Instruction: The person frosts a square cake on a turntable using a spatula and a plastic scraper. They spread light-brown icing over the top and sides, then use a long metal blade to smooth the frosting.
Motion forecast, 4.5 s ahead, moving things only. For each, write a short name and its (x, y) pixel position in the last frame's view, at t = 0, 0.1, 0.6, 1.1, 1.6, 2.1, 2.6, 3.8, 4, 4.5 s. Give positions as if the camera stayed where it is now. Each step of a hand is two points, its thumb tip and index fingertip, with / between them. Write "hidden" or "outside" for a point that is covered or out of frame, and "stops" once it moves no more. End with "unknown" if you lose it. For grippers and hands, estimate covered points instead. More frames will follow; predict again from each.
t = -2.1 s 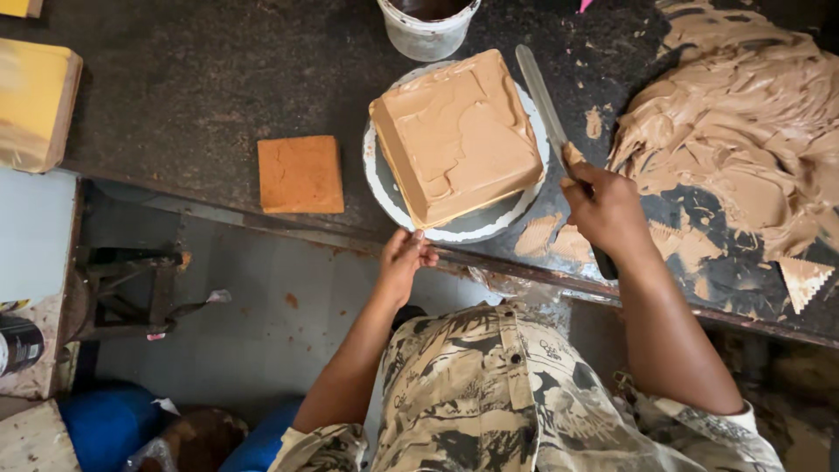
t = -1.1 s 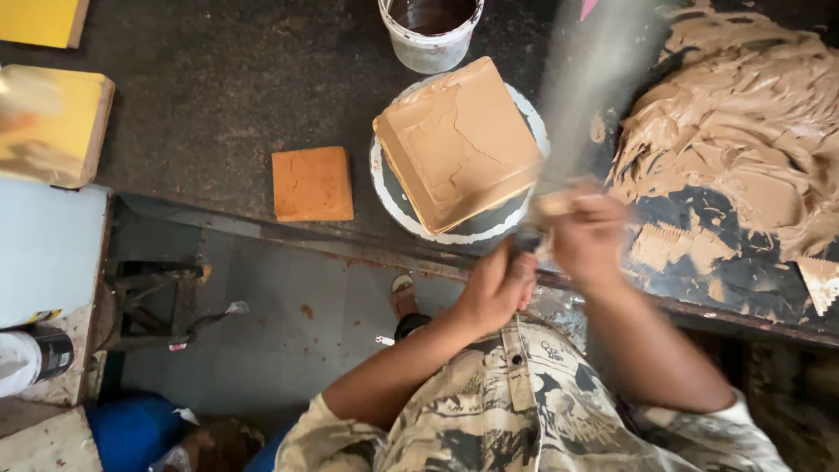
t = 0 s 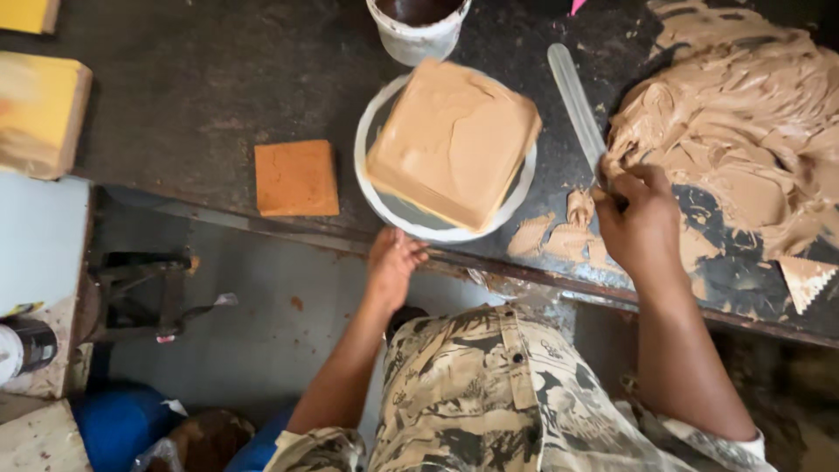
long metal icing spatula with black handle: (594, 147) (579, 158) (545, 170) (475, 213) (650, 282) (580, 164) (561, 167) (569, 169) (641, 290) (588, 154)
square cake with light-brown frosting: (454, 143) (449, 151) (440, 147) (436, 145) (436, 145) (436, 145) (438, 149) stops
round white-rimmed cake turntable: (446, 156) (442, 158) (434, 155) (429, 152) (429, 152) (429, 152) (433, 148) stops
left hand: (402, 233)/(407, 235) (389, 227)/(390, 229) (399, 232)/(403, 231) (400, 237)/(390, 227) (545, 304)/(538, 293) (532, 243)/(524, 233) (403, 237)/(410, 239) (507, 271)/(510, 263) (533, 294)/(519, 284) (538, 237)/(531, 219)
right hand: (596, 193)/(608, 186) (583, 193)/(591, 183) (548, 197)/(555, 189) (487, 228)/(478, 210) (657, 205)/(656, 198) (547, 214)/(557, 187) (568, 202)/(573, 192) (545, 221)/(542, 215) (679, 198)/(680, 190) (547, 214)/(556, 184)

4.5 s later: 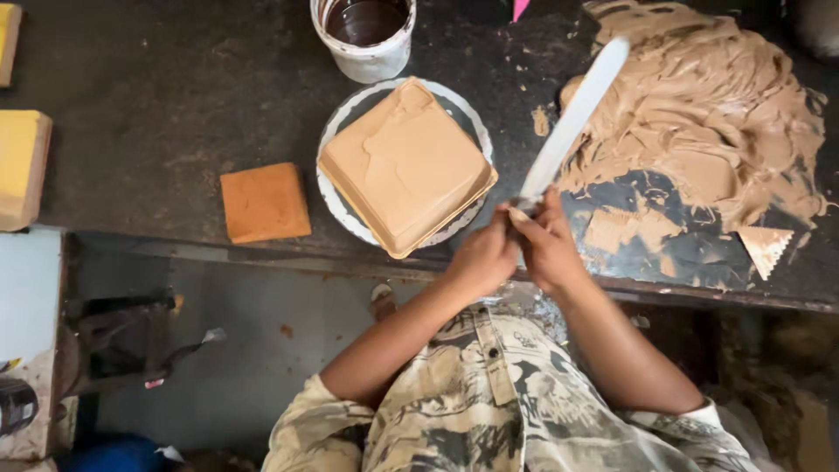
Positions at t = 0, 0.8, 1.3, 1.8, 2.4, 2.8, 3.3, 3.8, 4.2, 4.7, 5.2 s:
long metal icing spatula with black handle: (556, 151) (519, 169) (452, 244) (598, 224) (532, 157) (545, 136) (506, 153) (469, 222) (499, 159) (604, 184) (560, 136)
square cake with light-brown frosting: (406, 165) (412, 166) (417, 164) (393, 162) (393, 162) (393, 162) (392, 153) (413, 153) stops
round white-rimmed cake turntable: (405, 164) (418, 165) (422, 165) (402, 164) (402, 164) (402, 164) (401, 163) (419, 155) stops
left hand: (517, 237)/(509, 219) (383, 242)/(390, 248) (384, 242)/(385, 243) (517, 282)/(506, 274) (509, 237)/(504, 232) (461, 248)/(463, 240) (376, 234)/(381, 227) (385, 239)/(392, 234) (496, 279)/(502, 264) (515, 273)/(505, 273) (542, 258)/(534, 239)
right hand: (524, 213)/(529, 183) (526, 196)/(532, 185) (472, 249)/(452, 234) (585, 204)/(582, 211) (554, 199)/(546, 190) (550, 187)/(559, 170) (517, 183)/(517, 163) (483, 245)/(465, 228) (509, 216)/(507, 213) (664, 178)/(671, 160) (543, 213)/(564, 178)

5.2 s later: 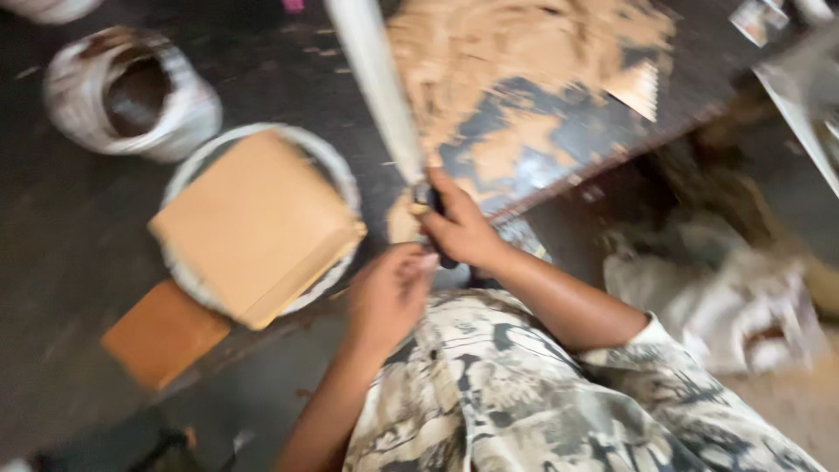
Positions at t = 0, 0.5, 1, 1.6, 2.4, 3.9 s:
long metal icing spatula with black handle: (397, 131) (417, 140) (350, 153) (336, 183) (323, 173) (365, 160)
square cake with light-brown frosting: (257, 227) (257, 227) (283, 202) (285, 204) (260, 217) (301, 189)
round white-rimmed cake turntable: (261, 220) (261, 220) (280, 201) (284, 199) (258, 215) (300, 196)
left hand: (421, 262)/(410, 244) (188, 284)/(179, 263) (254, 287)/(234, 266) (264, 284)/(240, 267) (371, 298)/(370, 266) (264, 285)/(264, 270)
right hand: (417, 209)/(422, 166) (445, 213)/(445, 178) (394, 196)/(391, 171) (374, 217)/(372, 197) (376, 240)/(367, 238) (394, 194)/(393, 173)

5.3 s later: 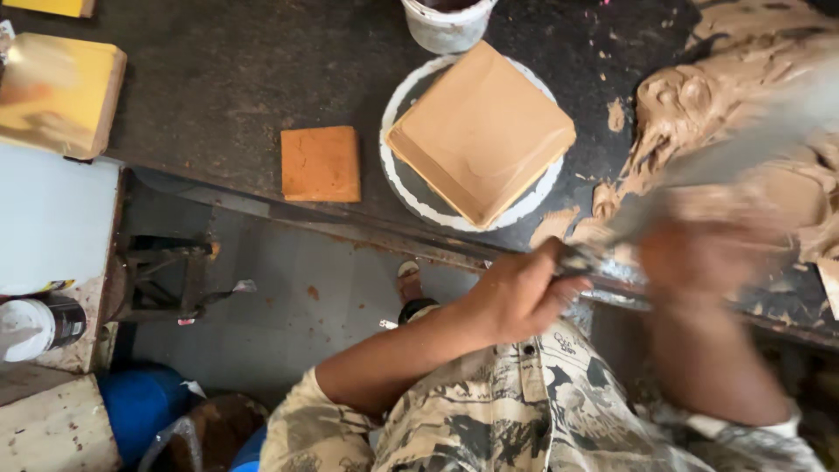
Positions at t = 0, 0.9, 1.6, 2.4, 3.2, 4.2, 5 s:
long metal icing spatula with black handle: (675, 184) (634, 130) (564, 147) (485, 190) (668, 250) (576, 134) (533, 149)
square cake with light-brown frosting: (480, 132) (480, 132) (474, 133) (471, 130) (471, 130) (465, 138) (459, 136)
left hand: (577, 282)/(567, 263) (546, 244)/(537, 223) (408, 204)/(401, 193) (417, 208)/(409, 199) (565, 282)/(544, 277) (410, 200)/(379, 169) (414, 209)/(379, 174)
right hand: (638, 202)/(648, 189) (590, 200)/(614, 170) (564, 186)/(578, 165) (502, 219)/(502, 205) (754, 163)/(775, 151) (583, 184)/(592, 161) (551, 197)/(556, 176)

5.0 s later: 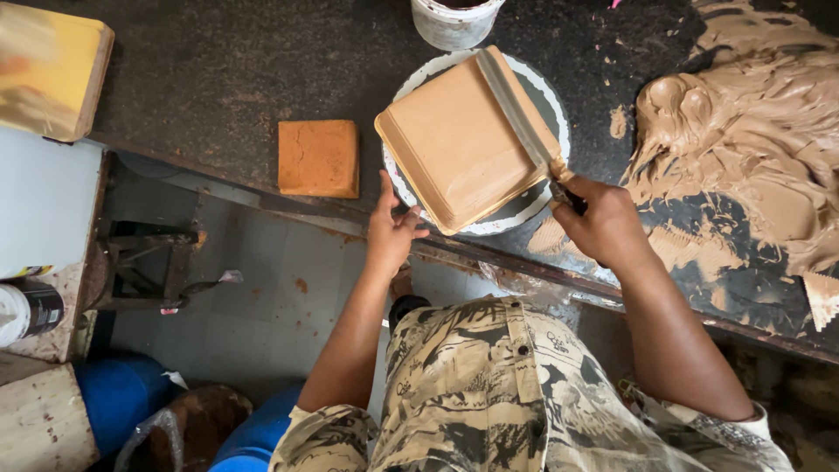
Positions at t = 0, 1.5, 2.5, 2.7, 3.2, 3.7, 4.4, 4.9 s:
long metal icing spatula with black handle: (540, 157) (699, 242) (631, 186) (660, 177) (606, 139) (564, 73) stops
square cake with light-brown frosting: (465, 139) (479, 136) (479, 136) (479, 136) (479, 136) (490, 130) stops
round white-rimmed cake turntable: (476, 143) (484, 134) stops
left hand: (416, 210)/(383, 172) (573, 300)/(559, 287) (562, 255)/(546, 249) (586, 262)/(575, 241) (395, 187)/(374, 171) (426, 196)/(374, 155) (441, 190)/(387, 137) (443, 189)/(386, 139)
right hand: (554, 205)/(560, 185) (726, 182)/(731, 183) (660, 202)/(696, 155) (623, 210)/(654, 162) (597, 140)/(608, 116) (589, 132)/(599, 134) (585, 127)/(587, 126) (572, 133)/(576, 135)

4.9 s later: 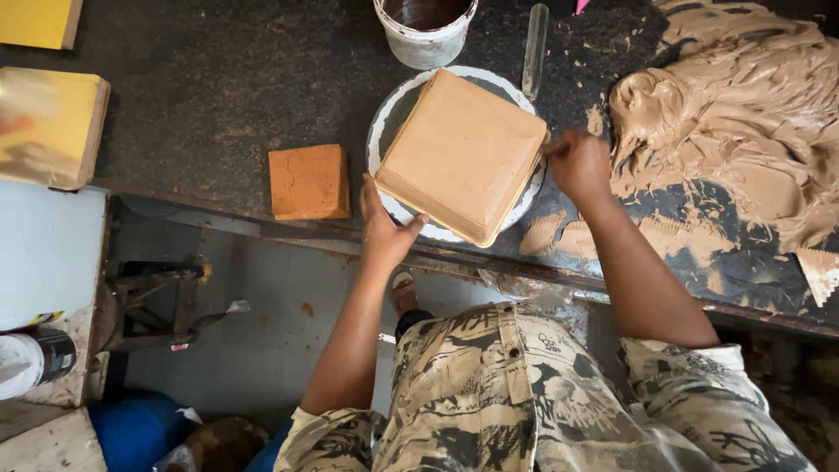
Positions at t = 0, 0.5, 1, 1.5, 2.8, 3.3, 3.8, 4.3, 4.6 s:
square cake with light-brown frosting: (461, 156) (461, 156) (470, 151) (467, 158) (459, 152) (459, 152) (459, 152) (449, 154) (437, 148)
round white-rimmed cake turntable: (456, 155) (456, 155) (464, 150) (459, 165) (452, 161) (452, 161) (452, 161) (443, 164) (434, 160)
left hand: (425, 217)/(362, 174) (429, 218)/(364, 179) (436, 230)/(383, 198) (424, 229)/(369, 170) (438, 231)/(376, 178) (440, 231)/(376, 182) (444, 231)/(377, 189) (440, 241)/(372, 208) (382, 226)/(328, 203)
right hand: (549, 147)/(554, 149) (527, 202)/(526, 202) (617, 202)/(635, 197) (574, 176)/(580, 169) (560, 168)/(566, 168) (549, 168)/(554, 168) (507, 202)/(514, 205) (511, 251)/(521, 231) (628, 190)/(642, 177)

